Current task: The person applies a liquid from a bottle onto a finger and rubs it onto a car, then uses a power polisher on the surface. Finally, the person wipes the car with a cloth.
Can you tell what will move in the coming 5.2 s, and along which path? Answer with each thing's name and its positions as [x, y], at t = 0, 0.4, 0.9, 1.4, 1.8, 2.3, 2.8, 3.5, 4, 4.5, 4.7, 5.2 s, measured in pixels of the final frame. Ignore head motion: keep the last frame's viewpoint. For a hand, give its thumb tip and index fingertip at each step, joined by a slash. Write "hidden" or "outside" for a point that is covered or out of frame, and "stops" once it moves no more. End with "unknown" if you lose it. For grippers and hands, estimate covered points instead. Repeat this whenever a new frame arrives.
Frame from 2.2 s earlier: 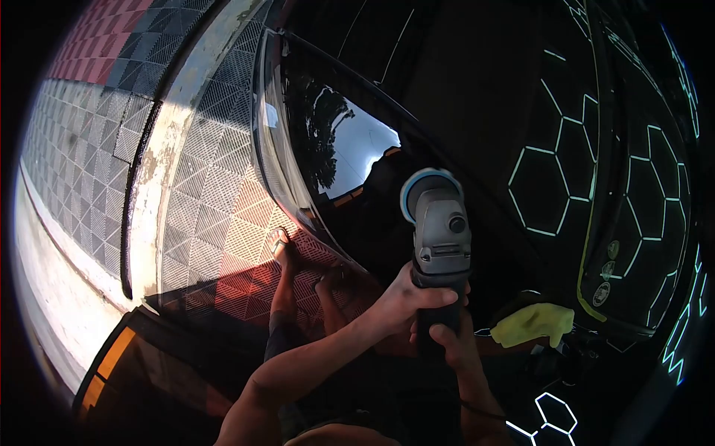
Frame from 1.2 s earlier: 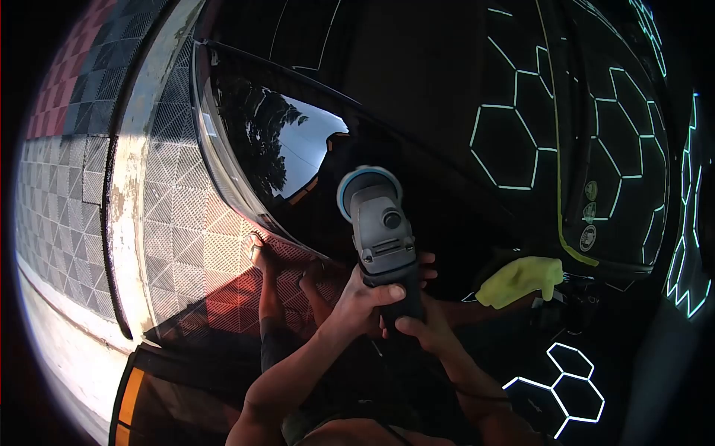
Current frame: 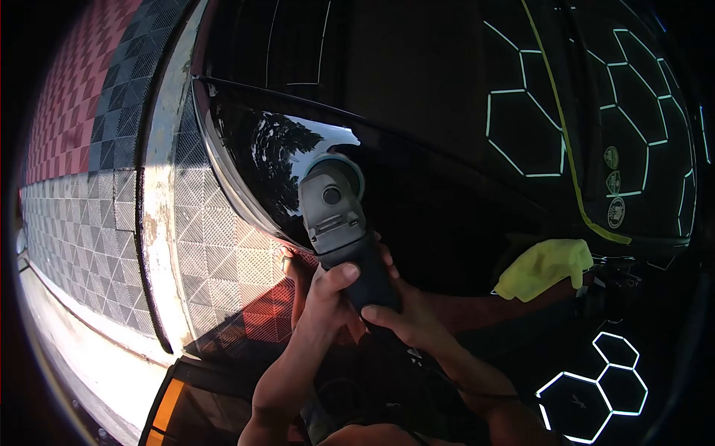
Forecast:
grey and black power polisher with blue pad: [340, 235] [417, 272] [348, 274] [363, 265] [411, 251] [350, 214] [353, 204] [335, 225] [399, 250] [399, 250] [375, 238] [429, 258]
left hand: [355, 272]/[379, 234] [428, 308]/[435, 282] [363, 317]/[384, 271] [370, 306]/[390, 263] [420, 295]/[433, 261] [357, 252]/[386, 215] [358, 240]/[387, 207] [341, 260]/[367, 225] [403, 287]/[420, 258] [404, 284]/[423, 252] [382, 274]/[406, 239] [444, 294]/[456, 252]
right hand: [366, 311]/[369, 279] [419, 338]/[411, 310] [370, 342]/[380, 301] [383, 331]/[386, 301] [416, 320]/[411, 299] [375, 287]/[377, 273] [370, 284]/[371, 273] [356, 297]/[358, 284] [404, 318]/[396, 310] [409, 316]/[404, 305] [399, 311]/[396, 292] [445, 322]/[444, 302]

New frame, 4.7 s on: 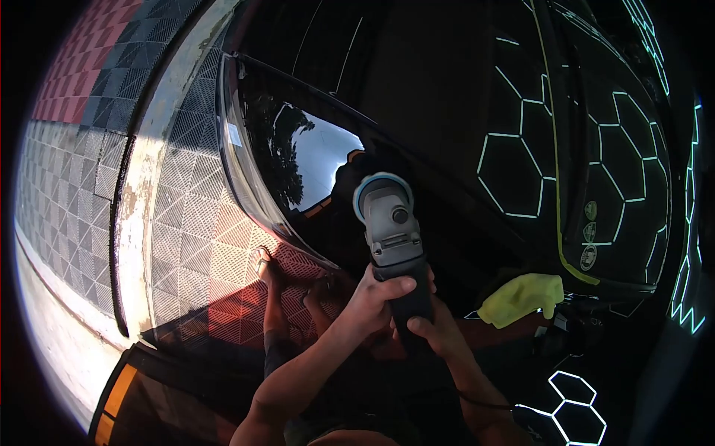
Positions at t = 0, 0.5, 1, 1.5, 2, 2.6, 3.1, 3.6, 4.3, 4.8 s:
grey and black power polisher with blue pad: [397, 252] [436, 276] [401, 257] [372, 229] [438, 254] [376, 256] [402, 271] [380, 296] [408, 272] [367, 230]
left hand: [409, 284]/[423, 256] [454, 306]/[461, 273] [422, 289]/[433, 256] [389, 259]/[411, 227] [450, 286]/[454, 261] [390, 287]/[403, 258] [417, 304]/[422, 285] [390, 329]/[401, 301] [418, 303]/[426, 281] [375, 260]/[397, 233]
right hand: [411, 320]/[401, 305] [443, 335]/[439, 318] [417, 322]/[416, 301] [391, 300]/[390, 269] [432, 320]/[414, 310] [382, 322]/[377, 303] [399, 335]/[383, 325] [377, 353]/[373, 332] [402, 332]/[389, 319] [374, 296]/[371, 284]

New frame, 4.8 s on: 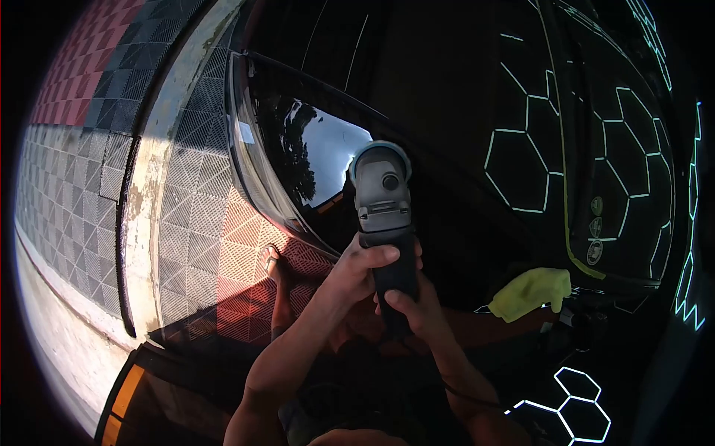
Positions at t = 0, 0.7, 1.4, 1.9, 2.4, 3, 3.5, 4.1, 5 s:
grey and black power polisher with blue pad: [384, 225] [374, 220] [399, 241] [420, 249] [443, 262] [398, 244] [400, 254] [436, 285] [404, 262]
left hand: [394, 255]/[413, 229] [384, 251]/[405, 227] [412, 271]/[425, 252] [434, 276]/[443, 252] [456, 293]/[466, 265] [420, 274]/[428, 247] [421, 287]/[427, 260] [455, 317]/[456, 294] [415, 293]/[422, 261]
right hand: [391, 290]/[387, 279] [383, 288]/[377, 281] [408, 309]/[395, 302] [435, 317]/[418, 303] [450, 321]/[442, 310] [412, 311]/[405, 291] [413, 319]/[403, 306] [443, 343]/[430, 322] [405, 326]/[396, 307]

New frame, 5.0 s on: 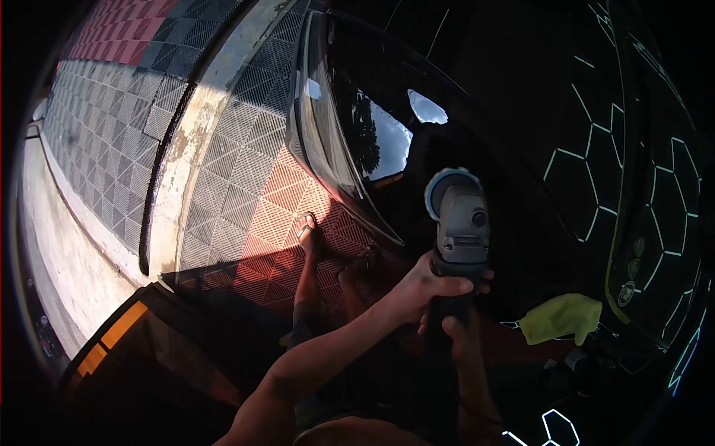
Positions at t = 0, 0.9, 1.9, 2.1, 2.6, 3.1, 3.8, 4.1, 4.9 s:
grey and black power polisher with blue pad: [460, 252] [438, 259] [421, 234] [431, 243] [431, 232] [399, 187] [474, 273] [422, 280] [429, 253]
left hand: [469, 286]/[478, 255] [452, 296]/[463, 269] [435, 268]/[453, 242] [446, 276]/[460, 252] [439, 267]/[454, 244] [406, 214]/[433, 196] [485, 308]/[489, 286] [436, 317]/[452, 286] [442, 294]/[462, 262]
right hand: [444, 320]/[436, 299] [422, 329]/[416, 305] [410, 310]/[417, 275] [415, 318]/[418, 287] [420, 306]/[411, 290] [392, 269]/[401, 236] [456, 332]/[437, 313] [413, 343]/[423, 308] [420, 328]/[434, 283]

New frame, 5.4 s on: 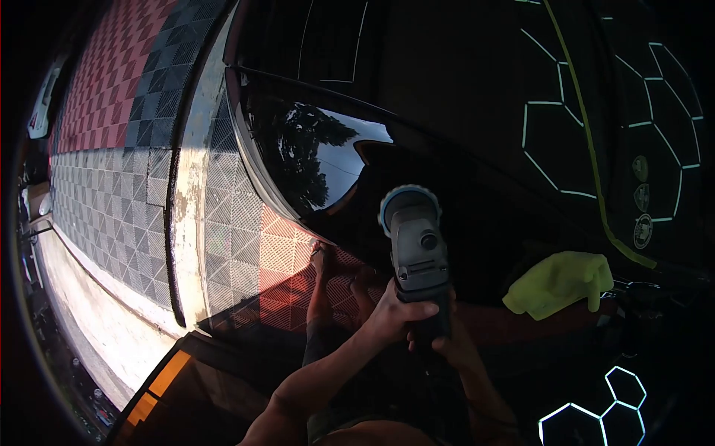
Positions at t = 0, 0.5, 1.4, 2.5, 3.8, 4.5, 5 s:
grey and black power polisher with blue pad: [420, 270] [451, 253] [370, 191] [339, 203] [443, 249] [440, 269] [411, 246]
left hand: [432, 310]/[445, 275] [458, 295]/[475, 253] [363, 216]/[402, 189] [329, 232]/[370, 200] [452, 294]/[475, 245] [458, 309]/[471, 280] [421, 280]/[437, 253]
right hand: [428, 338]/[424, 297] [452, 328]/[459, 281] [385, 270]/[390, 254] [361, 280]/[376, 253] [451, 326]/[465, 274] [456, 338]/[465, 280] [428, 321]/[430, 278]

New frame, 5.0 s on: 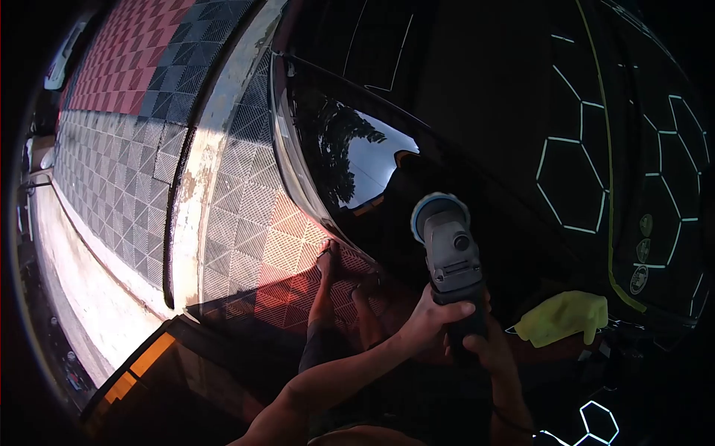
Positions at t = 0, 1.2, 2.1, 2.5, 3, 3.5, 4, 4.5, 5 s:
grey and black power polisher with blue pad: [455, 273] [380, 246] [352, 212] [358, 210] [384, 233] [363, 227] [369, 215] [384, 215] [361, 231]
left hand: [471, 307]/[480, 283] [376, 275]/[407, 249] [346, 236]/[382, 217] [353, 234]/[384, 222] [378, 263]/[402, 242] [355, 254]/[385, 233] [365, 239]/[390, 225] [379, 242]/[403, 226] [344, 255]/[380, 235]
right hand: [462, 341]/[460, 302] [388, 314]/[391, 299] [359, 278]/[363, 274] [363, 283]/[364, 275] [369, 315]/[373, 295] [360, 308]/[367, 290] [368, 295]/[373, 286] [377, 296]/[378, 286] [357, 308]/[372, 287]

